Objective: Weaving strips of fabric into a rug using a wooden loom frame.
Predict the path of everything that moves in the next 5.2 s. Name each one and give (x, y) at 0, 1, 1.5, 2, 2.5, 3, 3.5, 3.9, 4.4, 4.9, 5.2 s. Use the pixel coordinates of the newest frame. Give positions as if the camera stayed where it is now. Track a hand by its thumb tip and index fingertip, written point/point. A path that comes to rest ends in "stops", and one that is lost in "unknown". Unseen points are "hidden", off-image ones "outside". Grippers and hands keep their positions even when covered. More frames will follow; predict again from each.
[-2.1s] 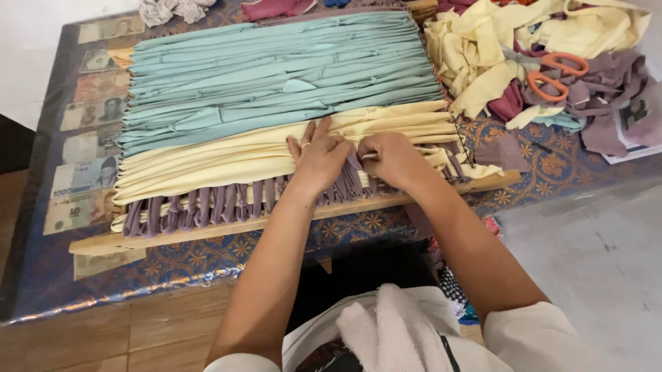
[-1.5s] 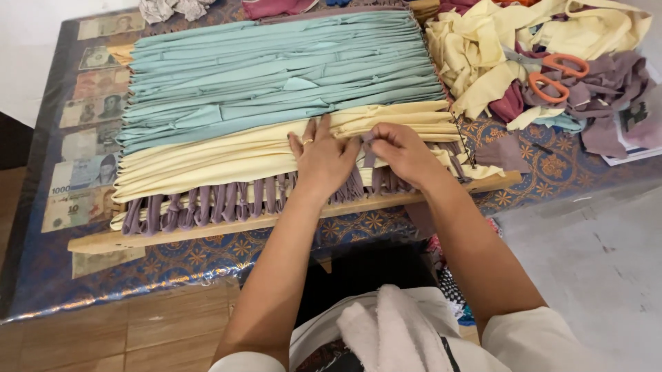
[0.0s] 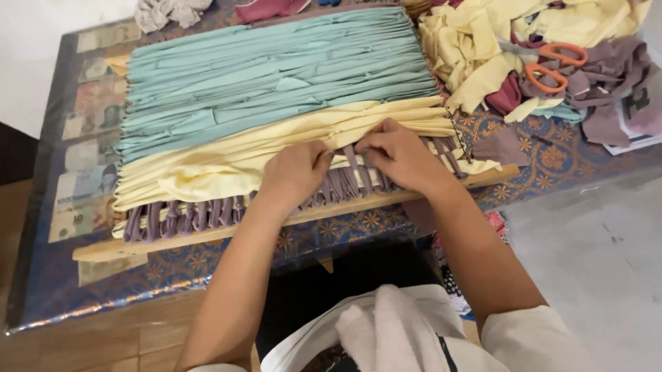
pale yellow fabric strip: (243, 178) (449, 104) (462, 104) (357, 143) (359, 152) (358, 153) (345, 158) (333, 162) (207, 172) (308, 131) (419, 122)
left hand: (330, 159)/(328, 159) (326, 163)/(330, 159) (327, 147)/(320, 150) (331, 154)/(346, 144) (339, 158)/(337, 154) (328, 151)/(330, 152) (329, 150)/(330, 150) (330, 162)/(330, 156) (75, 193)/(86, 188) (219, 102)/(256, 96) (334, 158)/(333, 155)
right hand: (367, 161)/(358, 154) (473, 76)/outside (543, 56)/(539, 10) (355, 150)/(355, 141) (357, 170)/(359, 156) (354, 164)/(358, 153) (350, 160)/(347, 159) (345, 156)/(345, 148) (350, 153)/(350, 146) (330, 134)/(316, 94) (517, 10)/(498, 54)

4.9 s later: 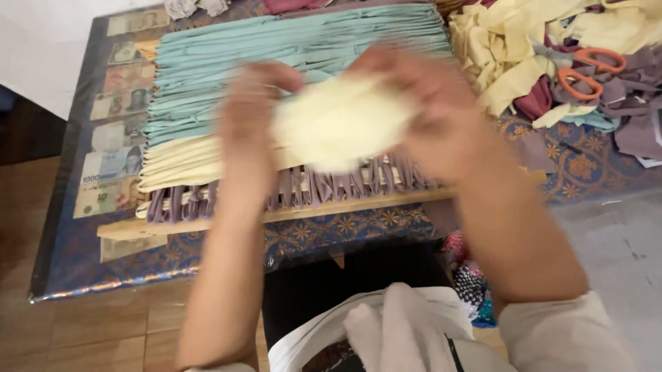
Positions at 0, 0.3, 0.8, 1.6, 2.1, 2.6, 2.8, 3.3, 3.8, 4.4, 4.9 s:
pale yellow fabric strip: (341, 122) (454, 116) (419, 106) (402, 112) (273, 162) (310, 224) (314, 251) (313, 243) (323, 239) stops
left hand: (258, 90)/(292, 86) (358, 152)/(356, 149) (346, 153)/(334, 153) (374, 168)/(369, 114) (243, 162)/(257, 118) (230, 174)/(244, 149) (347, 170)/(351, 157) (345, 180)/(342, 162) (358, 163)/(369, 139) (358, 162)/(362, 152) (359, 168)/(356, 158)
right hand: (364, 126)/(352, 85) (574, 0)/(548, 47) (388, 115)/(405, 47) (417, 95)/(398, 71) (393, 156)/(390, 146) (369, 158)/(367, 155) (378, 161)/(366, 152) (371, 161)/(375, 150) (376, 153)/(376, 145) (378, 164)/(375, 151) (371, 165)/(371, 150)

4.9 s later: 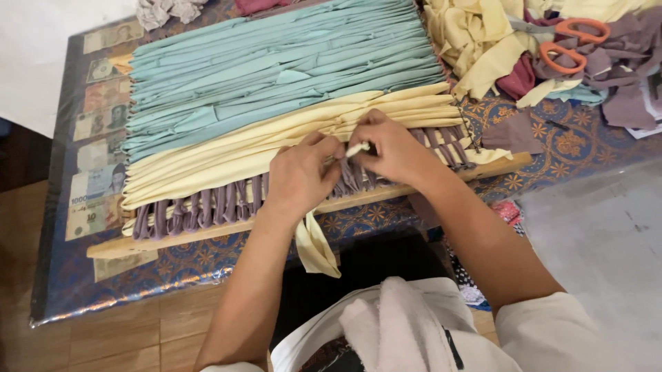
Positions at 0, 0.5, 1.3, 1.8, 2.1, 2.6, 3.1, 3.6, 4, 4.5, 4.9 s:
pale yellow fabric strip: (313, 243) (323, 221) (341, 173) (421, 100) (334, 97) (331, 123) (343, 152) (339, 150) (272, 152) (219, 173) (212, 176)
left hand: (340, 168)/(337, 158) (330, 168)/(331, 158) (325, 167)/(330, 155) (322, 158)/(326, 154) (338, 150)/(343, 145) (332, 151)/(319, 147) (334, 149)/(326, 150) (335, 154)/(335, 153) (223, 169)/(211, 144) (110, 194)/(130, 194) (111, 194)/(123, 195)
right hand: (354, 163)/(352, 148) (355, 151)/(355, 141) (363, 160)/(369, 159) (467, 59)/(447, 51) (341, 110)/(322, 89) (345, 137)/(350, 120) (350, 159)/(348, 149) (343, 150)/(345, 141) (351, 142)/(351, 133) (345, 155)/(348, 151) (353, 146)/(354, 145)

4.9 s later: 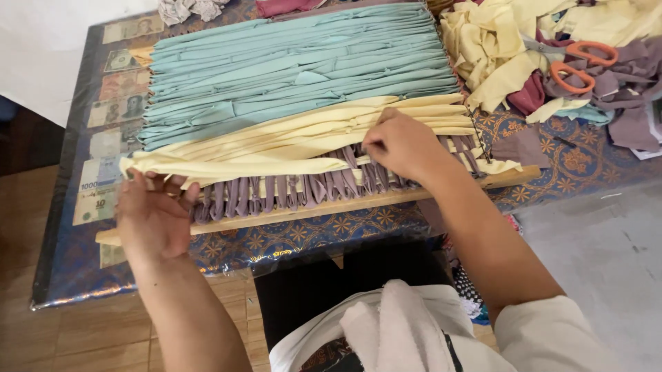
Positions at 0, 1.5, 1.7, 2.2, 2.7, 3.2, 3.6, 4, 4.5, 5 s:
pale yellow fabric strip: (230, 166) (375, 113) (328, 138) (326, 141) (325, 145) (228, 175) (287, 127) (452, 72) (329, 126) (290, 143)
left hand: (132, 176)/(143, 177) (338, 153)/(336, 150) (330, 144)/(329, 142) (332, 144)/(335, 138) (322, 146)/(315, 137) (124, 198)/(140, 195) (261, 146)/(268, 132) (310, 161)/(306, 159) (321, 143)/(323, 142) (314, 141)/(318, 143)
right hand: (368, 149)/(368, 149) (401, 106)/(390, 68) (343, 154)/(341, 144) (343, 159)/(351, 161) (355, 144)/(352, 143) (344, 155)/(343, 150) (327, 137)/(314, 103) (423, 73)/(409, 62) (338, 123)/(335, 113) (336, 164)/(336, 166)

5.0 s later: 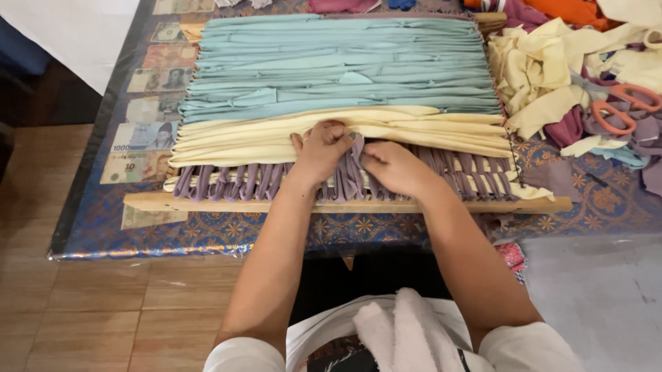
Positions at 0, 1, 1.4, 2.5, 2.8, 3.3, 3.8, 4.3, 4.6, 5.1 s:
pale yellow fabric strip: (334, 135) (267, 152) (264, 157) (488, 117) (438, 121) (438, 113) (388, 129) (369, 140) (370, 133) (358, 132)
left hand: (352, 138)/(352, 140) (202, 145)/(199, 146) (190, 150)/(199, 142) (347, 149)/(330, 156) (343, 144)/(342, 152) (335, 148)/(336, 150) (337, 149)/(336, 146) (324, 145)/(341, 147) (325, 144)/(341, 137) (342, 157)/(339, 149)
right hand: (368, 164)/(367, 166) (366, 151)/(363, 149) (363, 155)/(352, 146) (496, 114)/(486, 70) (443, 107)/(442, 111) (458, 96)/(491, 101) (388, 105)/(407, 102) (379, 146)/(364, 153) (376, 144)/(359, 131) (368, 159)/(361, 151)

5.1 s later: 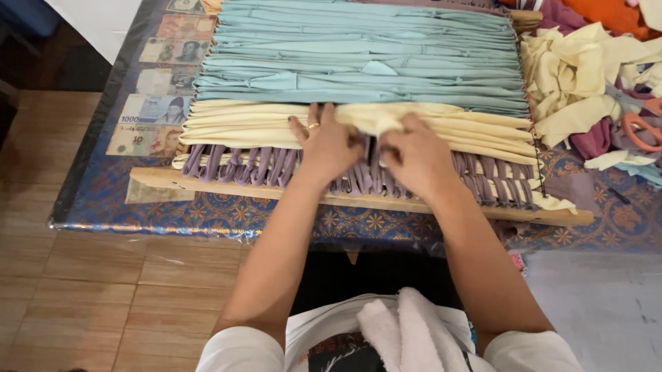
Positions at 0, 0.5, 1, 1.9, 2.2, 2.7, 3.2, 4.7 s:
pale yellow fabric strip: (381, 124) (371, 138) hidden hidden (385, 156) (350, 134) (288, 140) (375, 155)
left hand: (362, 149)/(359, 140) (354, 143)/(360, 133) (354, 152)/(354, 138) (357, 149)/(369, 134) (354, 148)/(368, 137) (329, 116)/(347, 106) (204, 130)/(208, 125) (344, 143)/(351, 132)
right hand: (388, 153)/(382, 144) (377, 152)/(372, 147) (384, 142)/(381, 138) (369, 150)/(376, 148) (383, 140)/(378, 143) (389, 141)/(388, 140) (386, 146)/(383, 129) (375, 162)/(363, 151)

